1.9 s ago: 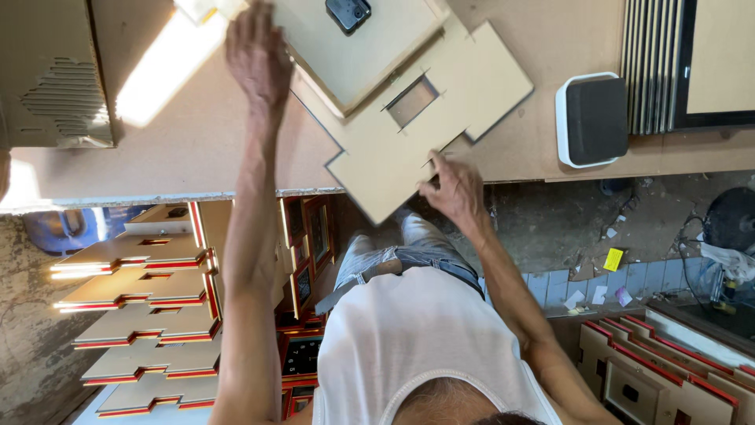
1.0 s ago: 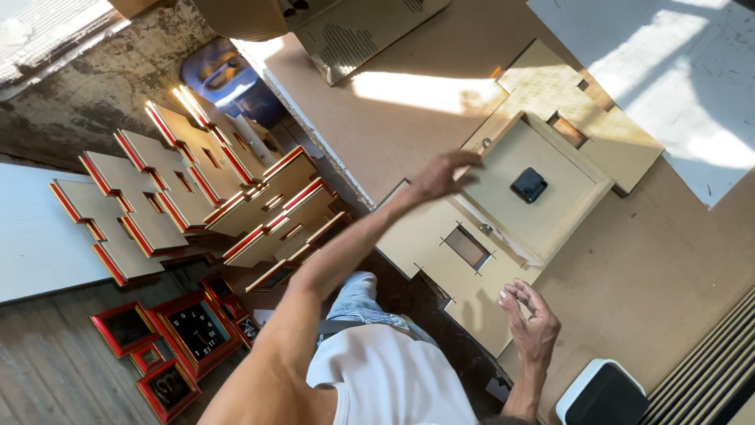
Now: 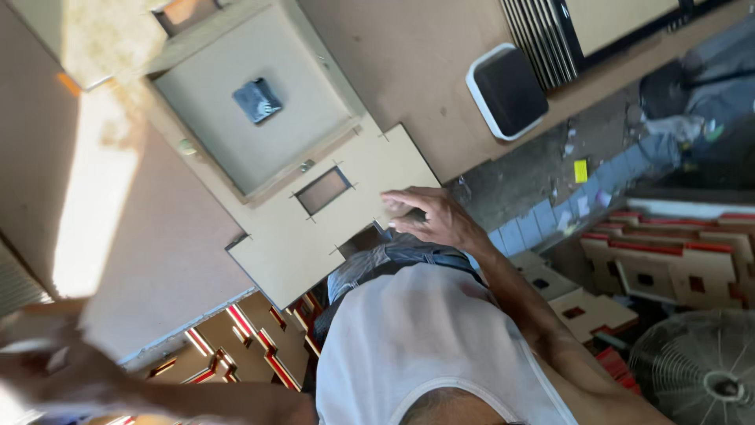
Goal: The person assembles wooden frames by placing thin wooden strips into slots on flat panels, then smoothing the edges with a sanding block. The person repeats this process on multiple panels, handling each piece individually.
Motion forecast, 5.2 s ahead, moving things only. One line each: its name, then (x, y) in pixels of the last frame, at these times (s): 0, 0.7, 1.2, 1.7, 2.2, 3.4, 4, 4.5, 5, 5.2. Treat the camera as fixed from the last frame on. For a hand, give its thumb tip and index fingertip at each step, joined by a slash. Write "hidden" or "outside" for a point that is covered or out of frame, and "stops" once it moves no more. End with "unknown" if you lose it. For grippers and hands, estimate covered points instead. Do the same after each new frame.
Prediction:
curled brown paper tape strip: hidden (506, 175) (473, 65) (479, 82) (480, 82) (478, 78) (478, 77) (501, 128) (512, 154) (514, 150)
right hand: (392, 224)/(384, 194) (510, 177)/(526, 160) (487, 101)/(487, 96) (510, 132)/(530, 121) (529, 157)/(536, 150) (507, 125)/(524, 121) (497, 130)/(503, 135) (524, 184)/(525, 187) (529, 195)/(529, 197) (536, 185)/(538, 181)

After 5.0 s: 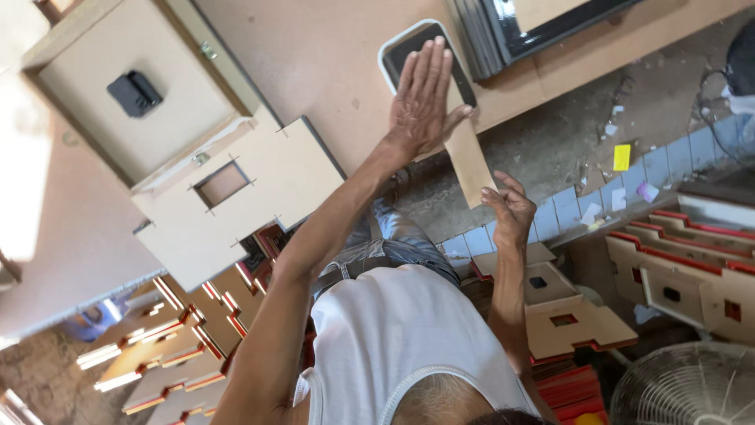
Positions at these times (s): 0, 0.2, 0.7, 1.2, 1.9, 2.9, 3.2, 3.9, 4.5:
curled brown paper tape strip: (464, 148) (470, 141) (396, 174) (237, 155) (237, 143) (239, 149) (241, 148) (234, 148) (258, 115)
left hand: (470, 108)/(446, 51) (475, 99)/(450, 48) (390, 200)/(397, 161) (192, 192)/(188, 194) (179, 178)/(170, 181) (178, 182)/(174, 186) (179, 182)/(173, 187) (182, 181)/(176, 185) (181, 171)/(173, 174)
right hand: (487, 194)/(489, 196) (496, 183)/(498, 179) (409, 195)/(411, 183) (292, 120)/(296, 111) (289, 105)/(296, 100) (288, 102)/(299, 100) (293, 105)/(305, 93) (282, 104)/(268, 60) (204, 158)/(178, 139)

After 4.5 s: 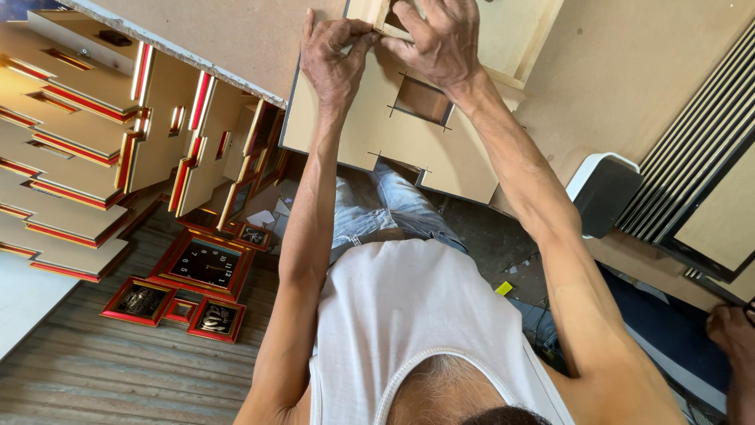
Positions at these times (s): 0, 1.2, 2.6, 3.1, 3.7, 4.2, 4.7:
curled brown paper tape strip: (488, 87) (454, 76) stops
left hand: (373, 35)/(366, 29) (408, 58)/(423, 34) (426, 125)/(427, 77) (415, 121)/(421, 80) (428, 66)/(430, 48) (340, 22)/outside (406, 104)/(413, 67)
right hand: (401, 50)/(413, 17) (462, 82)/(484, 80) (453, 138)/(474, 104) (448, 139)/(471, 105) (444, 140)/(467, 104) (443, 138)/(467, 102) (436, 141)/(462, 104)

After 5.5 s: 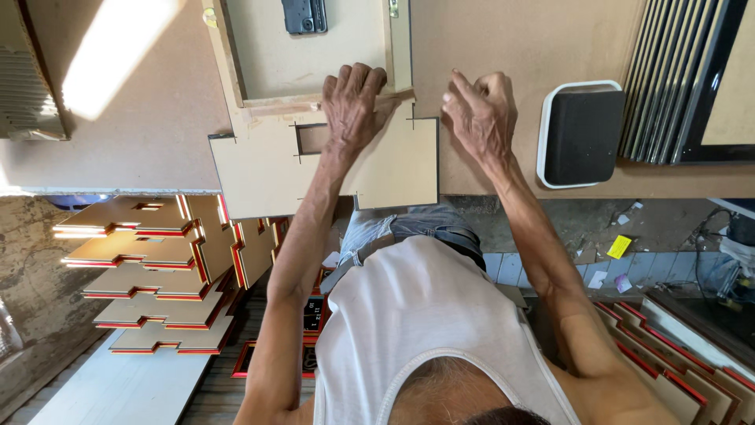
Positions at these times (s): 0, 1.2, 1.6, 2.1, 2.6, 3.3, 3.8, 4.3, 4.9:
wooden clock frame panel with black movement: (309, 41) (309, 41) (309, 41) (309, 41) (309, 41) (312, 35) (264, 47) (282, 60) (314, 85)
left hand: (395, 98)/(379, 80) (405, 76)/(383, 44) (410, 99)/(405, 85) (330, 66)/(325, 47) (268, 89)/(251, 71) (285, 87)/(250, 73) (211, 31)/outside (229, 31)/outside outside
right hand: (448, 95)/(454, 75) (425, 94)/(424, 94) (424, 99)/(426, 104) (404, 100)/(411, 94) (412, 85)/(416, 80) (425, 138)/(445, 96) (320, 229)/(301, 189) (467, 125)/(480, 95) (419, 116)/(429, 88)

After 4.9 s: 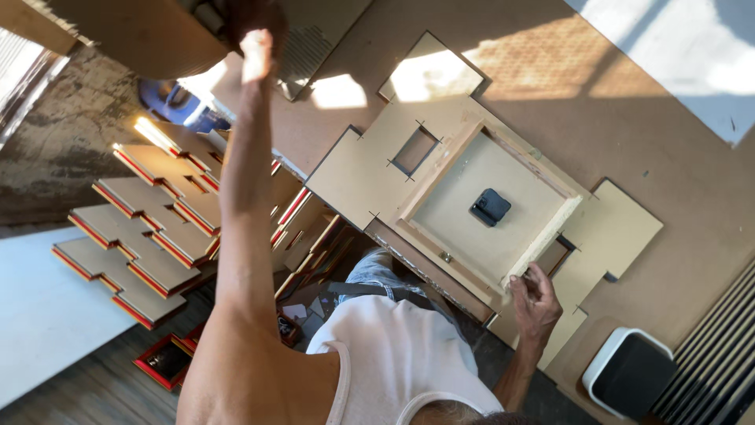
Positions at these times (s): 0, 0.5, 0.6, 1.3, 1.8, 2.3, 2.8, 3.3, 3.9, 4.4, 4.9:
curled brown paper tape strip: hidden (271, 40) (351, 82) (572, 227) (622, 241) (623, 382) (639, 338) (628, 355) (629, 362) (631, 363) (626, 355)
left hand: (282, 12)/outside (335, 71)/(313, 38) (389, 138)/(374, 105) (549, 278)/(585, 263) (603, 253)/(614, 233) (598, 364)/(602, 358) (623, 329)/(654, 312) (556, 411)/(604, 387) (559, 405)/(614, 371) (566, 403)/(628, 377) (564, 403)/(623, 378)
right hand: (517, 279)/(535, 266) (509, 316)/(531, 304) (496, 320)/(518, 307) (557, 392)/(561, 386) (563, 381)/(580, 373) (598, 380)/(628, 370) (612, 350)/(618, 350) (587, 393)/(604, 406) (597, 418)/(603, 419) (578, 381)/(596, 391) (576, 384)/(573, 389)

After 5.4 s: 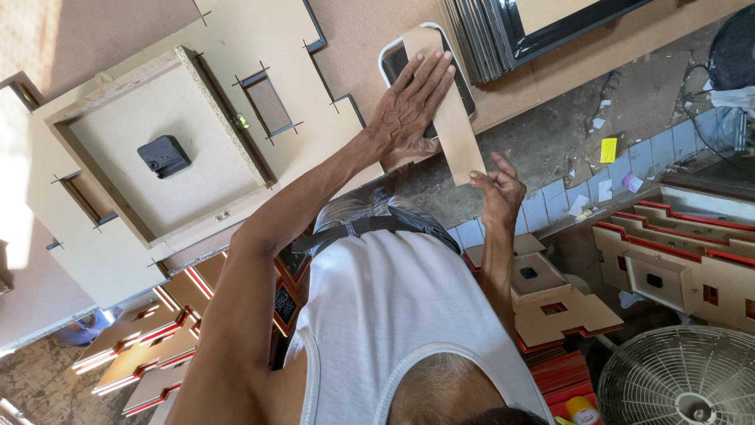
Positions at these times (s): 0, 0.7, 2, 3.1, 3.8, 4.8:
curled brown paper tape strip: (451, 118) (476, 147) (285, 197) (269, 221) (251, 197) (249, 192)
left hand: (453, 142)/(449, 68) (446, 154)/(452, 76) (264, 262)/(235, 233) (233, 257)/(230, 257) (197, 221)/(182, 223) (192, 214)/(181, 218)
right hand: (472, 177)/(476, 178) (511, 195)/(510, 189) (320, 181)/(319, 174) (314, 187)/(316, 181) (308, 165)/(319, 159) (311, 157)/(318, 153)

